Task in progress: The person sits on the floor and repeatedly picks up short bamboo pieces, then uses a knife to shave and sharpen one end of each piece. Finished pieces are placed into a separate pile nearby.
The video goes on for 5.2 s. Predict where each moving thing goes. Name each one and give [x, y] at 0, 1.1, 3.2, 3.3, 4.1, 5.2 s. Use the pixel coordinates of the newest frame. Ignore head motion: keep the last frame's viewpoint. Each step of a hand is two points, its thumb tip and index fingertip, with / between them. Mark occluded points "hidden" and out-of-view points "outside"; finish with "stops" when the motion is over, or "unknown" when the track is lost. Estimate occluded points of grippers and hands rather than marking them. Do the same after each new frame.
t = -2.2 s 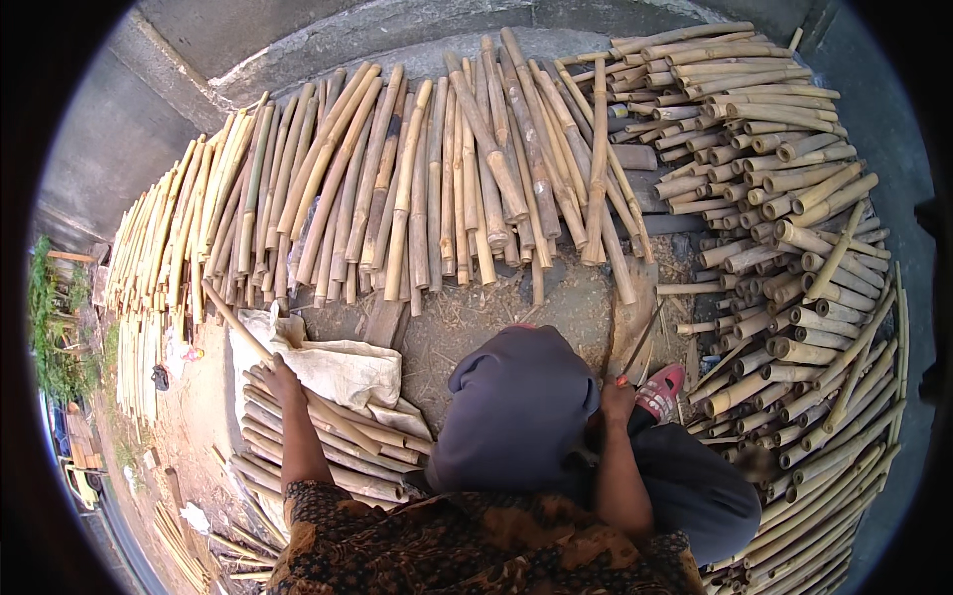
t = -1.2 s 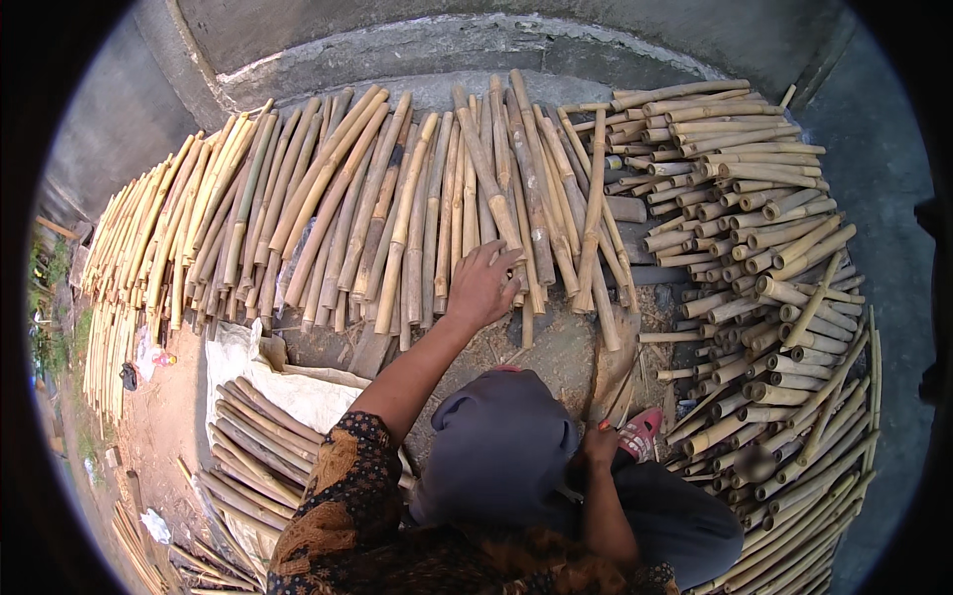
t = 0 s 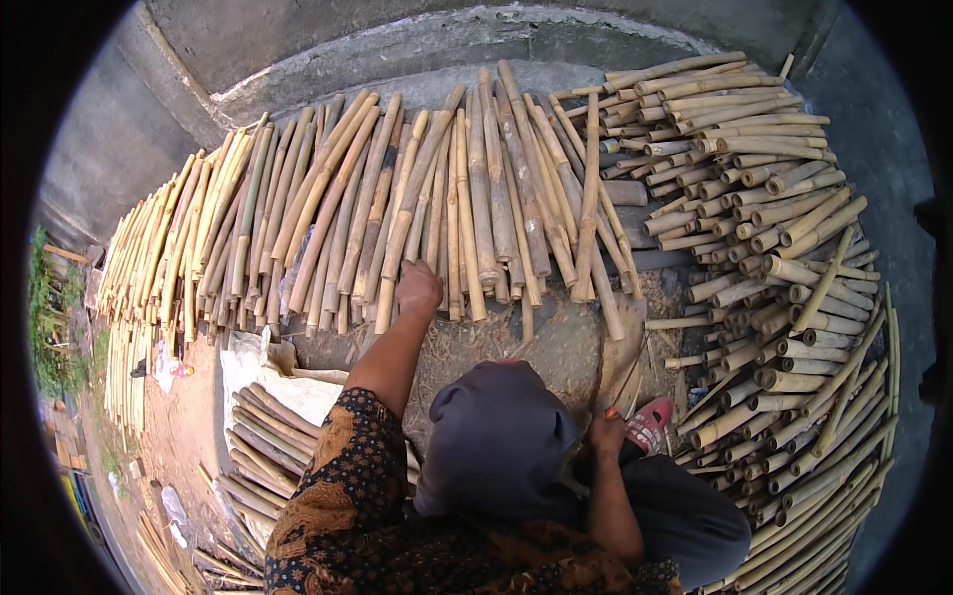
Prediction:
knife with orange-red handle: [625, 381] [623, 375] [576, 333] [575, 333] [627, 328] [633, 354]
brown bamboo piece: [435, 201] [339, 163] [568, 330] [570, 330] [620, 311] [706, 302]
left hand: [441, 276]/[419, 272] [228, 182]/[256, 179] [375, 141]/[388, 208] [382, 139]/[391, 210] [545, 77]/[537, 159] [736, 85]/[709, 163]
right hand: [598, 410]/[597, 422] [599, 402]/[594, 412] [586, 403]/[594, 402] [587, 403]/[595, 403] [609, 398]/[615, 400] [611, 396]/[613, 403]

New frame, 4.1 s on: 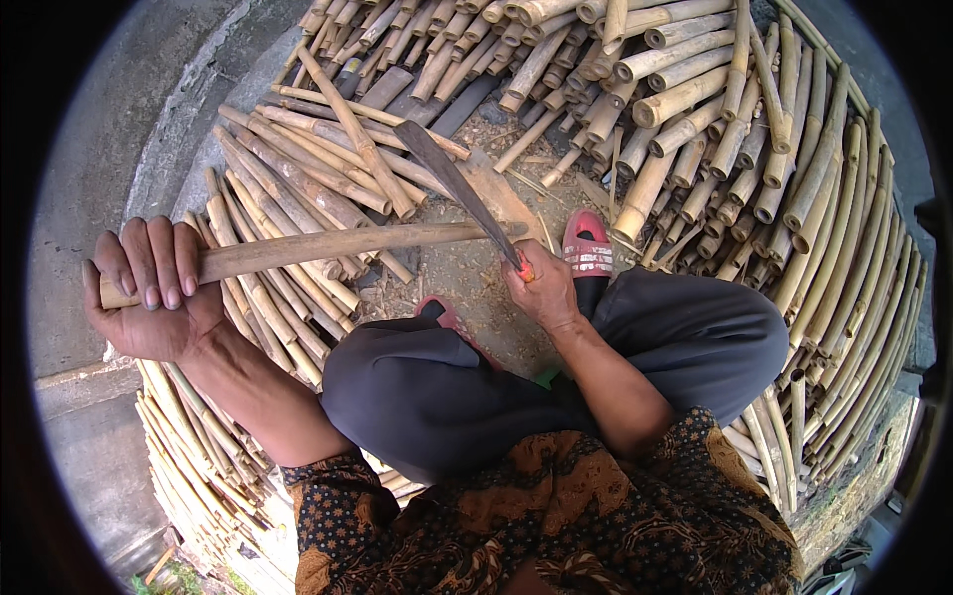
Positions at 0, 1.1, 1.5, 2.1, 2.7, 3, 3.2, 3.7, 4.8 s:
knife with orange-red handle: [466, 196] [500, 208] [496, 202] [509, 217] [490, 196] [521, 209] [488, 201] [488, 200] [496, 219]
brown bamboo piece: [335, 244] [302, 182] [307, 163] [316, 159] [306, 179] [304, 177] [319, 182] [313, 204] [331, 250]
left hand: [90, 259]/[126, 297] [77, 141]/[111, 197] unknown

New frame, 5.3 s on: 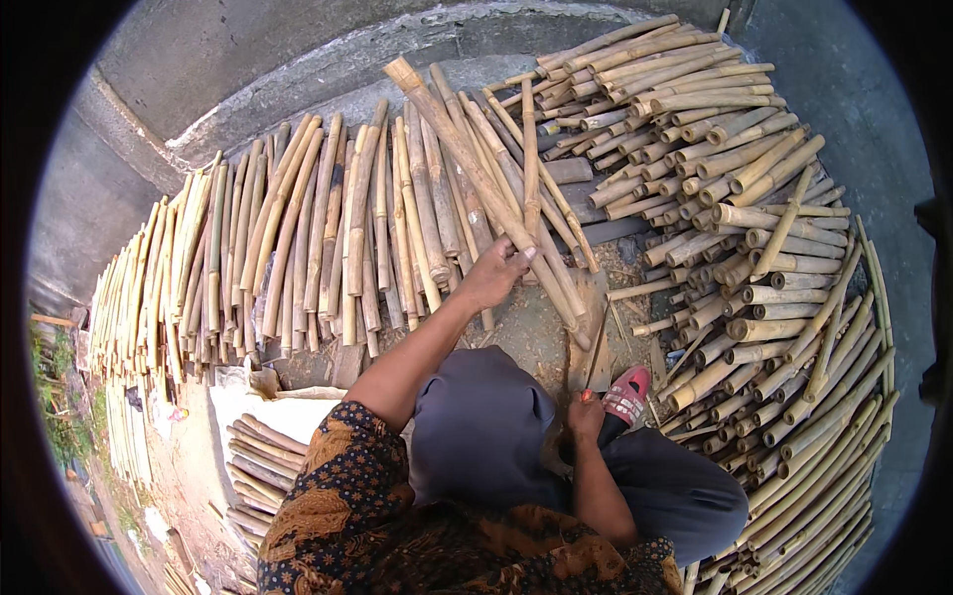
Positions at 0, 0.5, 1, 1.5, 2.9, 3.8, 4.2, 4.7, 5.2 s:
knife with orange-red handle: [597, 345] [598, 346] [604, 343] [604, 348] [616, 299] [599, 314] [591, 324] [511, 272] [587, 297]
brown bamboo piece: [485, 193] [257, 444] [301, 518] [280, 503] hidden hidden hidden hidden hidden
thick grey-tan bamboo piece: [350, 231] [350, 231] [350, 231] [350, 231] [357, 232] [488, 280] [482, 297] [473, 308] [483, 294]
left hand: [529, 246]/[530, 238] [254, 434]/[245, 441] [291, 514]/[287, 518] [368, 366]/[374, 372] [112, 80]/[151, 59] [364, 138]/[394, 185] [313, 187]/[378, 253] [262, 257]/[348, 301] [256, 232]/[352, 326]
right hand: [578, 391]/[578, 400] [575, 389]/[576, 400] [578, 387]/[583, 394] [580, 389]/[582, 397] [588, 352]/[587, 362] [570, 358]/[574, 366] [560, 364]/[570, 368] [535, 365]/[543, 364] [561, 358]/[566, 368]

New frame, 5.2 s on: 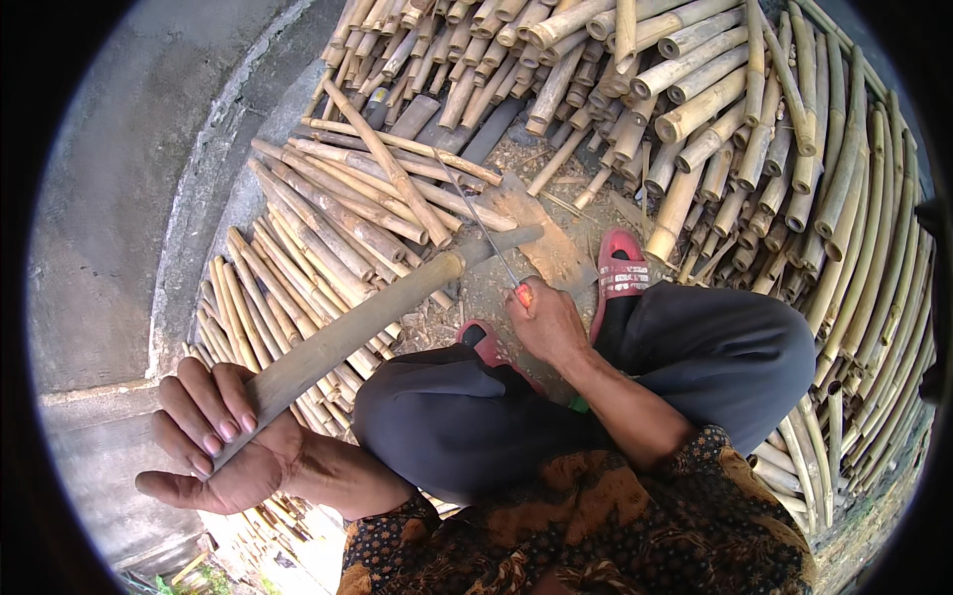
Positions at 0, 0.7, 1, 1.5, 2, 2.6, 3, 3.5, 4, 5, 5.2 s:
knife with orange-red handle: [481, 226] [448, 224] [465, 216] [477, 203] [514, 234] [554, 248] [562, 255] [552, 251] [563, 255] [554, 247] [553, 245]
thick grey-tan bamboo piece: [380, 309] [363, 316] [340, 329] [294, 360] [321, 326] [302, 241] [349, 499] [448, 548] [395, 529] hidden hidden
slender yellow bamboo piece: hidden hidden hidden hidden hidden [315, 277] [315, 277] [315, 277] [315, 277] [318, 257] [321, 247]
left hand: [141, 475]/[212, 476] [117, 391]/[186, 441] [104, 368]/[183, 431] [97, 347]/[183, 418] [99, 369]/[161, 373] [364, 232]/[372, 223] [320, 492]/[330, 496] [431, 549]/[439, 556] [363, 349]/[349, 353] [373, 299]/[360, 279] [361, 252]/[354, 232]
right hand: [500, 301]/[517, 304] [493, 296]/[510, 297] [504, 299]/[524, 301] [516, 292]/[535, 299] [537, 294]/[549, 298] [565, 305]/[577, 307] [569, 301]/[582, 302] [562, 302]/[580, 303] [571, 302]/[588, 298] [570, 304]/[588, 302] [566, 301]/[578, 302]

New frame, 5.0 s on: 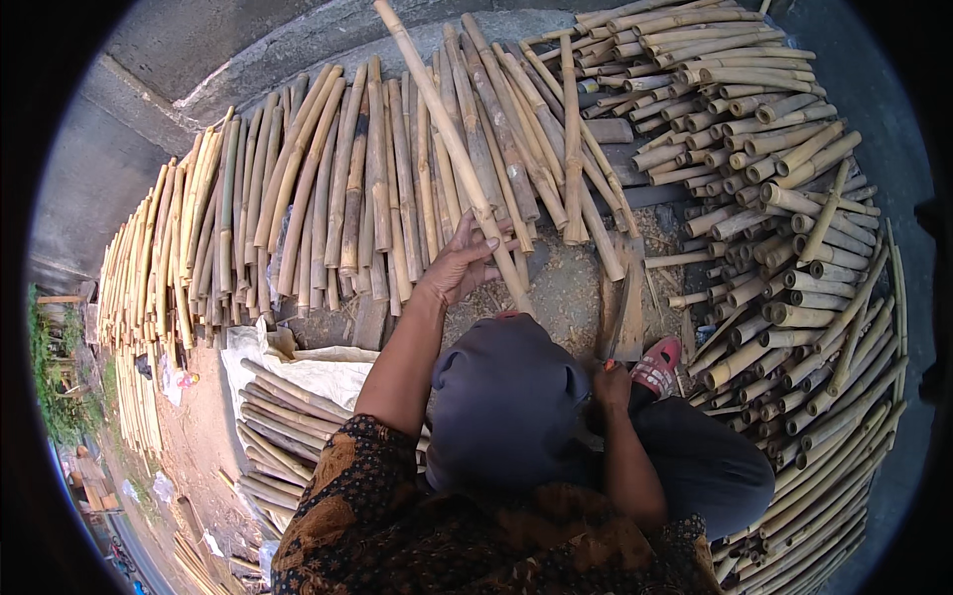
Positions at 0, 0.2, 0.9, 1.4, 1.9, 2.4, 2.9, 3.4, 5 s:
knife with orange-red handle: [619, 312] [623, 311] [634, 329] [653, 328] [603, 283] [576, 262] [620, 289] [597, 298] [588, 253]
slender yellow bamboo piece: [456, 152] [474, 149] [589, 221] [525, 179] [539, 250] [533, 241] [529, 239] [512, 240] [550, 263]
left hand: [495, 232]/[483, 204] [539, 193]/[532, 169] [436, 112]/[474, 104] [426, 41]/[446, 56] [443, 65]/[471, 116] [444, 90]/[462, 159] [395, 90]/[471, 177] [364, 93]/[446, 162] [542, 51]/[585, 249]
right hand: [598, 362]/[607, 370] [602, 357]/[604, 365] [620, 340]/[612, 345] [610, 344]/[603, 349] [587, 336]/[587, 342] [584, 333]/[584, 335] [598, 327]/[597, 336] [597, 329]/[595, 336] [604, 336]/[609, 338]

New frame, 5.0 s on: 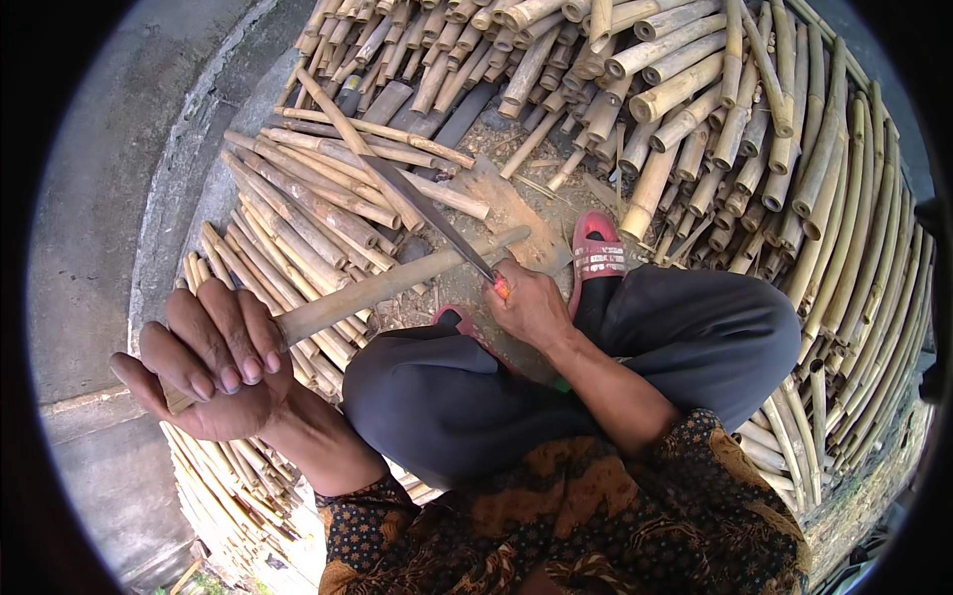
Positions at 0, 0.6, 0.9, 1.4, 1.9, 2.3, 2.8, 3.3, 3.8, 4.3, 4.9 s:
knife with orange-red handle: [436, 223] [484, 219] [502, 227] [487, 229] [532, 238] [504, 242] [504, 242] [504, 242] [504, 242] [504, 242] [512, 252]
slender yellow bamboo piece: [365, 293] [373, 293] [367, 291] [364, 289] [322, 236] [258, 285] [336, 488] [431, 539] [442, 539] [436, 533] hidden
left hand: [115, 356]/[206, 398] [116, 369]/[199, 398] [119, 368]/[193, 397] [120, 343]/[191, 399] [248, 248]/[266, 181] [253, 278]/[269, 266] [292, 489]/[301, 484] [417, 542]/[424, 552] [424, 539]/[433, 552] [422, 546]/[429, 564] [357, 314]/[340, 319]
right hand: [500, 280]/[511, 276] [512, 282]/[523, 282] [503, 279]/[514, 284] [504, 279]/[513, 281] [535, 283]/[548, 282] [426, 450]/[345, 489] outside outside outside [460, 243]/[477, 231] [498, 311]/[520, 298]

